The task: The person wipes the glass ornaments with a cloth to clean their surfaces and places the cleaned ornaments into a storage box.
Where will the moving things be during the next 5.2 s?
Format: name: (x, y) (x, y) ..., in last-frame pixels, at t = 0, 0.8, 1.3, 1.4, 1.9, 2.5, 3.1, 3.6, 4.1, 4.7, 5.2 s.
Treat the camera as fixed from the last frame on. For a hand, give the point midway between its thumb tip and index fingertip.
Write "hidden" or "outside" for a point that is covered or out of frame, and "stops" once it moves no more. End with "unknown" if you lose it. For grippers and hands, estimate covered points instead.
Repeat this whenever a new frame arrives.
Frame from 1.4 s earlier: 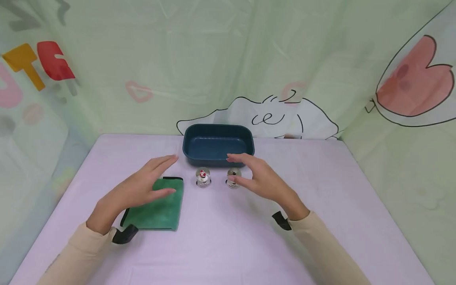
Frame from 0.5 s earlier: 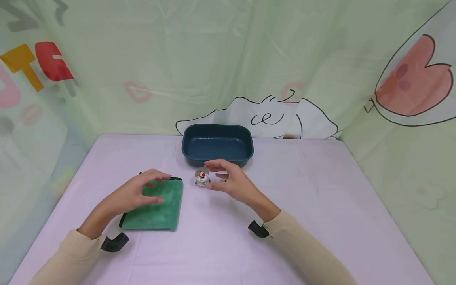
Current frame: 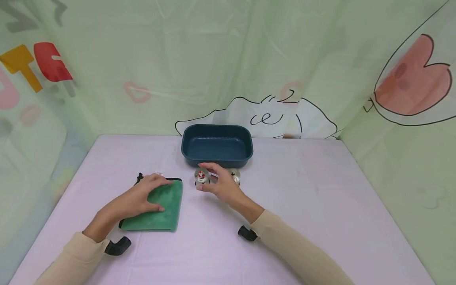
green cleaning cloth: (155, 207) (155, 207) (156, 210) (157, 210) (159, 210) (169, 195) (190, 177) (201, 169) (198, 169) stops
glass snow globe with red figure: (202, 179) (202, 179) (199, 180) (200, 179) (203, 175) (213, 170) (212, 165) (215, 161) (213, 156) stops
left hand: (180, 195) (183, 202) (180, 204) (180, 204) (180, 203) (183, 181) (199, 162) (212, 161) (208, 156) (210, 157) (210, 159)
right hand: (210, 175) (210, 179) (206, 181) (207, 180) (209, 177) (218, 173) (218, 167) (221, 161) stops

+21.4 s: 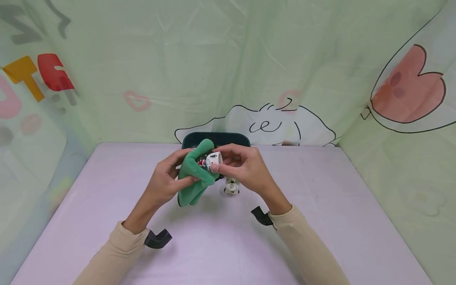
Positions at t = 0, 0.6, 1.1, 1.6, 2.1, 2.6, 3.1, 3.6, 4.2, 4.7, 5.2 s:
left hand: (208, 164) (205, 162) (202, 160) (203, 159) (206, 160) (208, 163) (209, 164) (207, 163) (203, 158) stops

